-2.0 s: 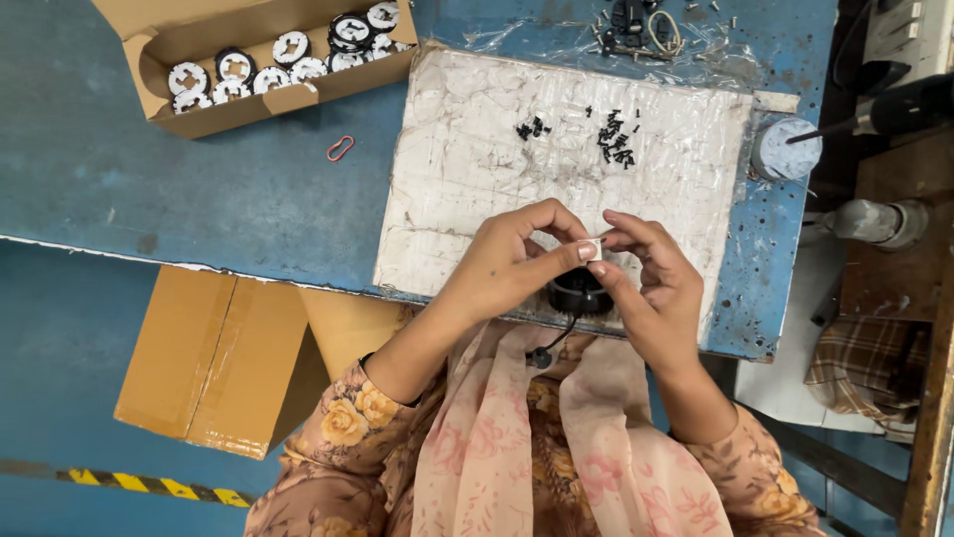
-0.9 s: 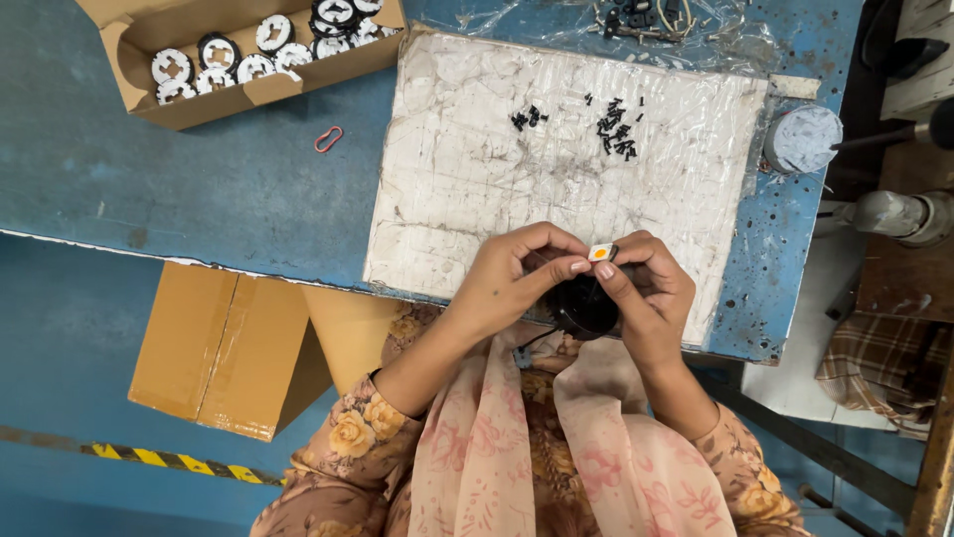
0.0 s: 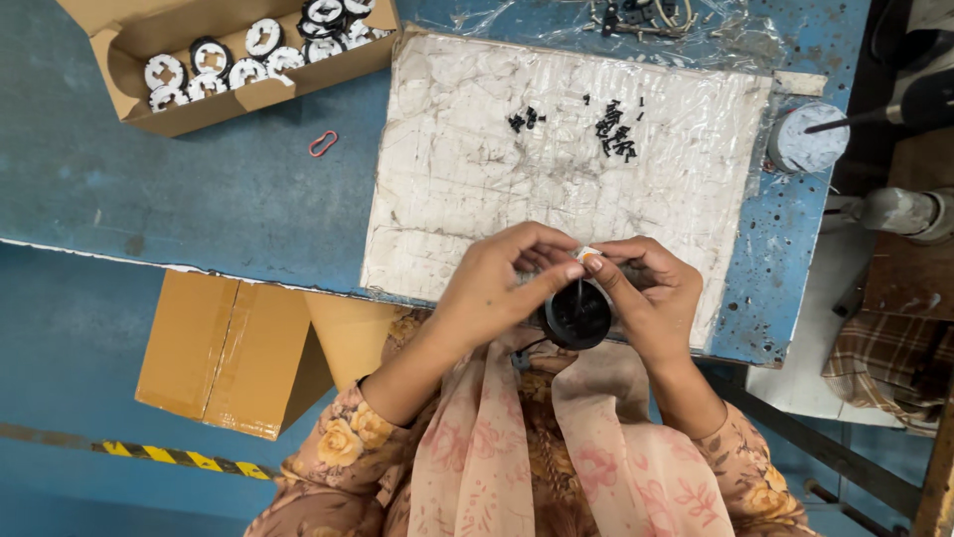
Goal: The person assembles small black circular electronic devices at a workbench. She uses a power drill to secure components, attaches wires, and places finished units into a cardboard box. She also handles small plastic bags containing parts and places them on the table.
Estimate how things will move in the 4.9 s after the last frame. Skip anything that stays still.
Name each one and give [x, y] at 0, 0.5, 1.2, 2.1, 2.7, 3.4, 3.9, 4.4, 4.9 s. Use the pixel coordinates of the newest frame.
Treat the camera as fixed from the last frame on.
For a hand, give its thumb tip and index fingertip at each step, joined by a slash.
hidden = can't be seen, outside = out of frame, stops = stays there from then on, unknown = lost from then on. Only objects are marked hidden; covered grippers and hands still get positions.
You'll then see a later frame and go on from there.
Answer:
black round lamp housing with cable: [578, 315] [571, 313] [573, 314] [597, 220] [582, 223] [576, 332] [585, 324] [585, 298] [574, 310]
white square LED chip with yellow centre: [587, 257] [583, 256] [594, 259] [636, 199] [613, 200] [612, 353] [593, 342] [615, 311] [581, 325]
left hand: [578, 264]/[571, 248] [574, 259]/[567, 247] [578, 266]/[572, 257] [575, 264]/[573, 187] [542, 268]/[534, 238] [542, 352]/[539, 343] [535, 351]/[546, 336] [529, 344]/[540, 307] [527, 336]/[537, 326]
right hand: [596, 260]/[598, 250] [596, 265]/[621, 239] [611, 263]/[604, 265] [644, 206]/[637, 209] [555, 267]/[588, 196] [545, 380]/[572, 293] [553, 374]/[585, 280] [562, 354]/[581, 261] [551, 360]/[568, 272]

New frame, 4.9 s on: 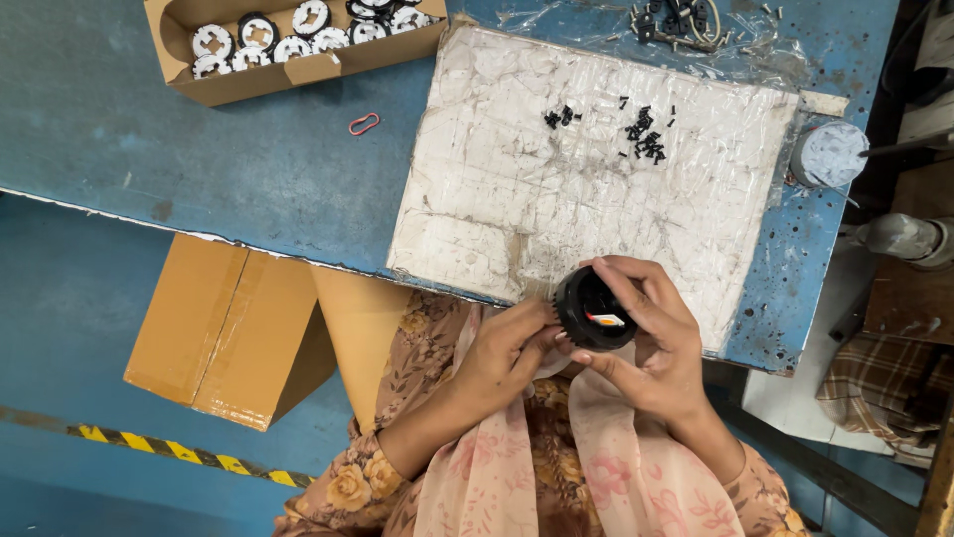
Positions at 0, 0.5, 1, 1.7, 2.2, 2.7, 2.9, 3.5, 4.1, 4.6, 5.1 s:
black round lamp housing with cable: [596, 307] [587, 273] [583, 263] [593, 271] [604, 275] [588, 260] stops
white square LED chip with yellow centre: [605, 319] [588, 282] [586, 270] hidden hidden [590, 263] [593, 265] stops
round black and white LED holder: outside outside outside outside outside outside outside outside [590, 265] stops
left hand: [546, 333]/[557, 322] [537, 356]/[533, 311] [521, 307]/[525, 280] [598, 281]/[573, 259] [602, 284]/[582, 268] [581, 271]/[569, 259] [549, 196]/[540, 180] outside [583, 265]/[577, 240] [587, 262]/[585, 239] [597, 265]/[596, 238]
right hand: [574, 354]/[595, 267] [571, 310]/[588, 238] [599, 298]/[612, 241] [613, 272]/[609, 261] [622, 267]/[626, 258] [610, 271]/[618, 257] [607, 270]/[613, 258] [610, 265]/[613, 248] [610, 268]/[617, 240] [611, 270]/[622, 242] [613, 272]/[627, 236]

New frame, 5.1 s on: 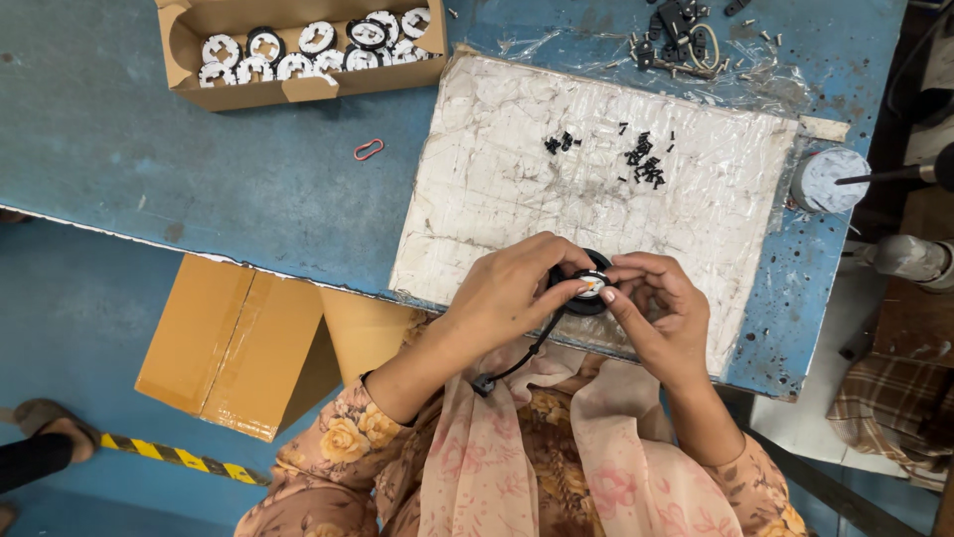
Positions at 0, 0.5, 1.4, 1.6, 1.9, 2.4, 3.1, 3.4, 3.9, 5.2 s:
left hand: [585, 288]/[585, 262] [580, 295]/[589, 259] [572, 278]/[583, 244] [577, 272]/[590, 242] [573, 275]/[573, 246] [568, 276]/[575, 248] [580, 284]/[589, 254] [579, 282]/[589, 260] [580, 279]/[594, 259] [588, 293]/[594, 266]
right hand: [606, 294]/[619, 259] [612, 303]/[629, 272] [566, 315]/[602, 246] [565, 311]/[599, 245] [567, 313]/[592, 245] [604, 289]/[602, 260] [602, 293]/[621, 254] [604, 294]/[626, 263] [606, 291]/[631, 257] [613, 283]/[626, 268]

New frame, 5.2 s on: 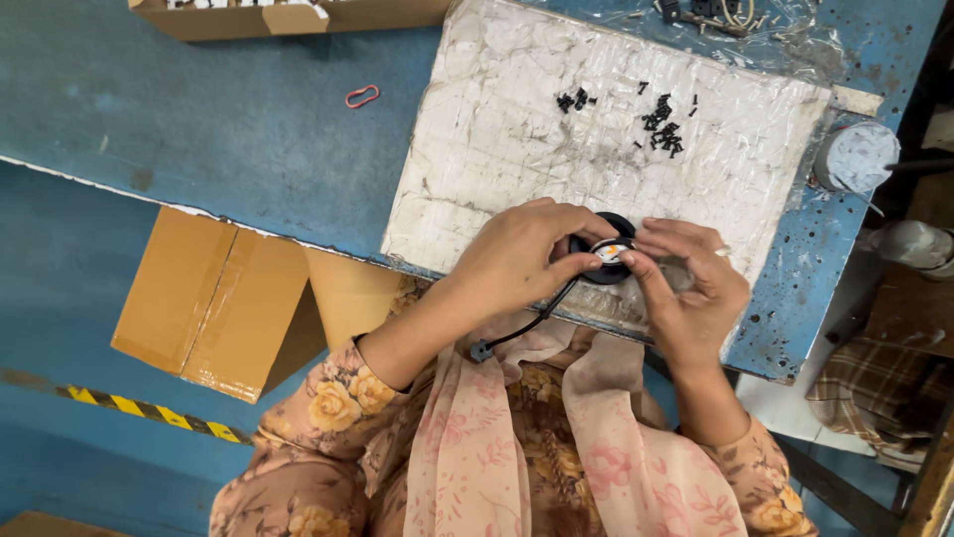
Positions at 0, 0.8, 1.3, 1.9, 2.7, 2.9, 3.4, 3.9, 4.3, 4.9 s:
black round lamp housing with cable: [604, 248] [605, 250] [604, 250] [606, 256] [611, 262] [612, 268] stops
round black and white LED holder: [610, 254] [611, 254] [612, 256] [612, 259] [619, 266] [617, 268] [616, 270] [616, 267] [618, 269] [616, 283]
left hand: [600, 265]/[607, 235] [604, 251]/[616, 226] [601, 252]/[609, 209] [601, 251]/[598, 222] [607, 268]/[615, 215] [606, 268]/[614, 222] [607, 271]/[611, 233] [603, 270]/[611, 220] [608, 277]/[601, 230] [610, 295]/[614, 267]
right hand: [626, 253]/[643, 238] [628, 247]/[636, 238] [629, 254]/[644, 238] [626, 256]/[647, 238] [631, 268]/[653, 246] [626, 270]/[644, 246] [627, 273]/[649, 248] [627, 275]/[645, 250] [627, 272]/[634, 251] [634, 290]/[642, 281]

